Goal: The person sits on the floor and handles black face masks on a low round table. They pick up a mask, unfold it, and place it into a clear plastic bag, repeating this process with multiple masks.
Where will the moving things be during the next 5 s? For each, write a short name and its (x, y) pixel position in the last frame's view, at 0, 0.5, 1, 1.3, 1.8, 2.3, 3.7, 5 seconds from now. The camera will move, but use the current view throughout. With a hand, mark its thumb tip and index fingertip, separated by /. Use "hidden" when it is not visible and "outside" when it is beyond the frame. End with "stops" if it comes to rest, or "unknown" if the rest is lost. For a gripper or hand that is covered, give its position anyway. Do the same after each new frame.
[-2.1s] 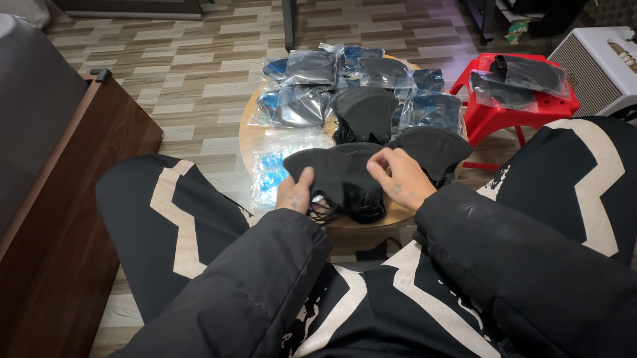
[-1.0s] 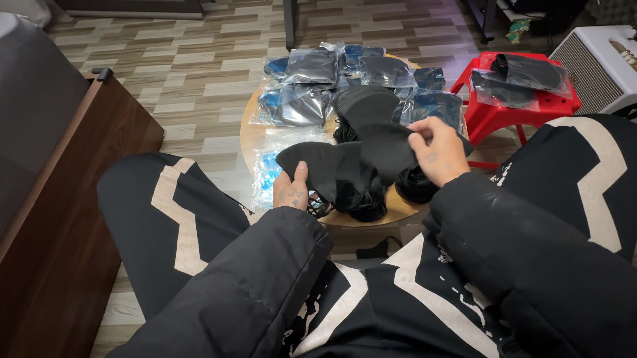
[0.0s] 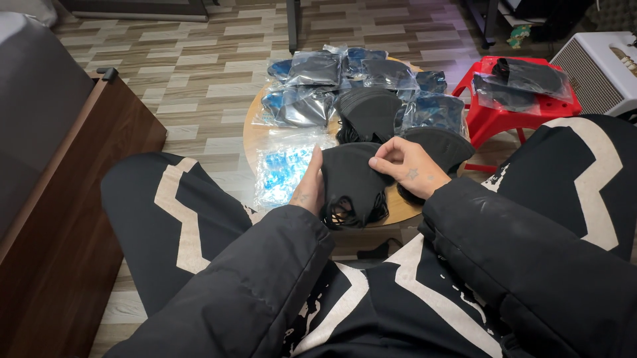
bunch of black face masks: (350, 177) (354, 176) (354, 176) (343, 176) (322, 174) (324, 175) (351, 177) (356, 178)
black face mask: hidden hidden hidden hidden (360, 164) (364, 165) (353, 175) hidden
left hand: (335, 136)/(346, 161) (321, 149)/(329, 148) (325, 150)/(333, 153) (336, 170)/(329, 175) (309, 168)/(296, 174) (314, 170)/(302, 174) (341, 141)/(336, 164) (341, 152)/(346, 160)
right hand: (371, 163)/(377, 158) (370, 154)/(367, 166) (369, 153)/(365, 161) (366, 156)/(364, 163) (364, 183)/(365, 173) (382, 158)/(383, 147) (373, 165)/(375, 177) (364, 149)/(364, 164)

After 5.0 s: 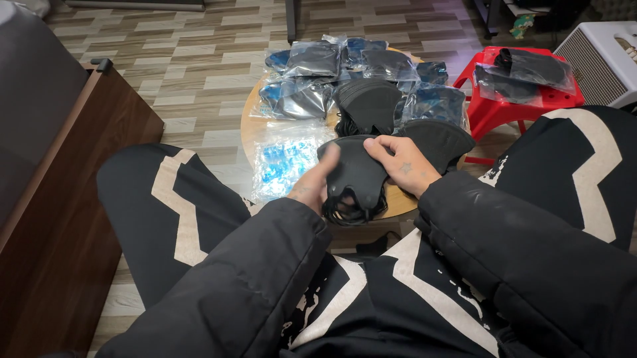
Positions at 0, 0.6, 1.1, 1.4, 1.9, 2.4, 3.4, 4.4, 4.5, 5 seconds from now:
bunch of black face masks: (355, 172) (322, 171) (325, 172) (319, 165) (338, 172) (348, 173) (354, 173) (317, 166) stops
black face mask: hidden (359, 157) (361, 158) (380, 144) (348, 170) (350, 172) hidden hidden hidden hidden
left hand: (340, 145)/(344, 153) (312, 163)/(298, 172) (314, 164)/(299, 171) (308, 158)/(295, 165) (329, 158)/(320, 160) (325, 135)/(329, 158) (317, 138)/(332, 136) (308, 160)/(289, 167) stops
right hand: (363, 142)/(363, 158) (368, 174)/(369, 166) (378, 157)/(377, 149) (409, 133)/(404, 126) (374, 159)/(372, 152) (374, 159)/(373, 161) (365, 148)/(362, 163) (367, 178)/(367, 169) (368, 175)/(371, 166) (389, 146)/(389, 138)

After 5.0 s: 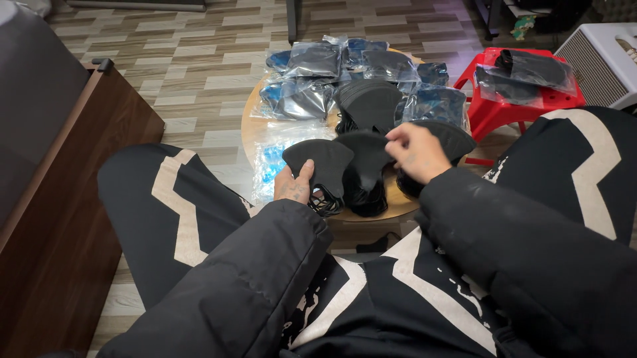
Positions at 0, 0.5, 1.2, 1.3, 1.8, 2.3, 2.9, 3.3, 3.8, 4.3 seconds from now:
bunch of black face masks: (320, 165) (316, 159) (347, 170) (350, 171) (354, 172) (355, 170) (316, 168) (319, 169) (322, 170) (316, 162)
black face mask: (366, 155) (349, 173) (349, 170) hidden hidden hidden hidden hidden hidden hidden
black face mask: hidden hidden hidden hidden hidden hidden (358, 156) (358, 156) (362, 156) (398, 148)
left hand: (305, 161)/(290, 167) (318, 157)/(312, 162) (325, 130)/(330, 158) (334, 140)/(332, 156) (318, 138)/(327, 131) (339, 140)/(337, 142) (307, 163)/(287, 172) (312, 163)/(291, 170) (315, 164)/(294, 170) (306, 156)/(290, 161)
right hand: (390, 146)/(389, 138) (377, 157)/(372, 152) (372, 157)/(377, 155) (373, 158)/(376, 162) (368, 148)/(365, 159) (365, 146)/(362, 156) (366, 168)/(367, 164) (366, 175)/(370, 165) (386, 149)/(387, 143) (420, 128)/(413, 128)

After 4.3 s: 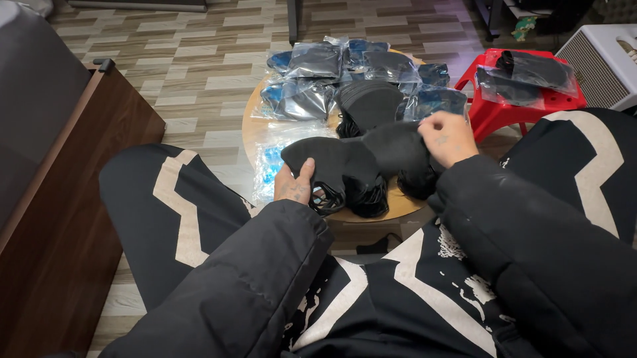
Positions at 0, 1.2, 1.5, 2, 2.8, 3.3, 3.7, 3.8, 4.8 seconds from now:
bunch of black face masks: (318, 163) (352, 172) (352, 167) (352, 171) (375, 152) (371, 155) stops
black face mask: (400, 149) (353, 171) hidden hidden hidden hidden hidden hidden hidden
left hand: (309, 157)/(292, 162) (340, 148)/(333, 152) (313, 135)/(322, 128) (315, 138)/(329, 136) (297, 169)/(284, 165) (287, 171)/(268, 167) (278, 172)/(258, 169) (278, 176)/(257, 172) (285, 158)/(270, 158)
right hand: (422, 129)/(416, 129) (365, 149)/(367, 155) (365, 145)/(365, 157) (364, 148)/(366, 160) (377, 141)/(381, 140) stops

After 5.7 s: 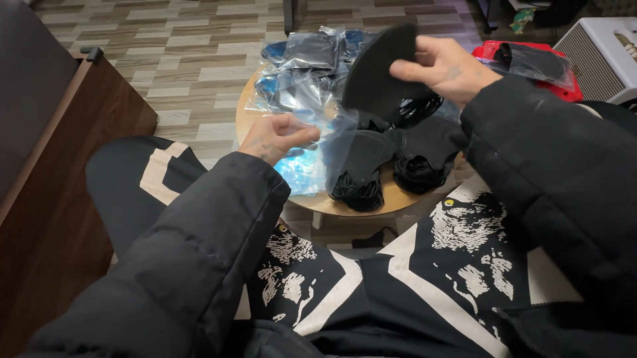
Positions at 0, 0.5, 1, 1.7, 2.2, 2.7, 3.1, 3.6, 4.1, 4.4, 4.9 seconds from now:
bunch of black face masks: (386, 78) (377, 115) (372, 120) (367, 133) (349, 140) (334, 132) (299, 105) (339, 105) (355, 133) (356, 135) (363, 131)
clear plastic bag: (323, 144) (353, 135) (358, 130) (358, 135) (349, 140) (334, 130) (303, 102) (336, 98) (356, 130) (358, 132) (362, 126)
left hand: (319, 131)/(314, 134) (343, 136)/(349, 132) (350, 123)/(347, 116) (331, 126)/(311, 110) (348, 133)/(336, 130) (338, 121)/(322, 122) (307, 83)/(283, 89) (318, 89)/(317, 99) (340, 111)/(329, 113) (340, 112)/(329, 115) (343, 110)/(332, 110)
right hand: (393, 70)/(383, 54) (368, 116)/(354, 113) (373, 123)/(366, 117) (379, 131)/(372, 128) (357, 134)/(360, 136) (359, 121)/(360, 132) (386, 127)/(380, 137) (358, 131)/(363, 136) (388, 99)/(384, 99) (392, 104)/(391, 105) (401, 89)/(401, 87)

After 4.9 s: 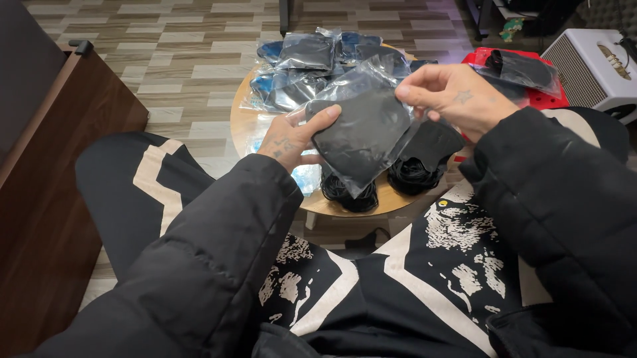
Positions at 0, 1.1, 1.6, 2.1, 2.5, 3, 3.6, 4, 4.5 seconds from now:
bunch of black face masks: (360, 131) (434, 74) hidden hidden hidden hidden hidden hidden hidden
clear plastic bag: (360, 126) (432, 70) hidden hidden hidden hidden hidden hidden (611, 333)
left hand: (342, 110)/(330, 110) (392, 106)/(394, 98) (325, 134)/(325, 132) (319, 142)/(321, 141) (317, 147)/(316, 146) (319, 154)/(317, 153) (318, 157)/(319, 154) (321, 161)/(320, 159) (318, 164)/(316, 163)
right hand: (398, 91)/(399, 89) (458, 97)/(457, 83) unknown

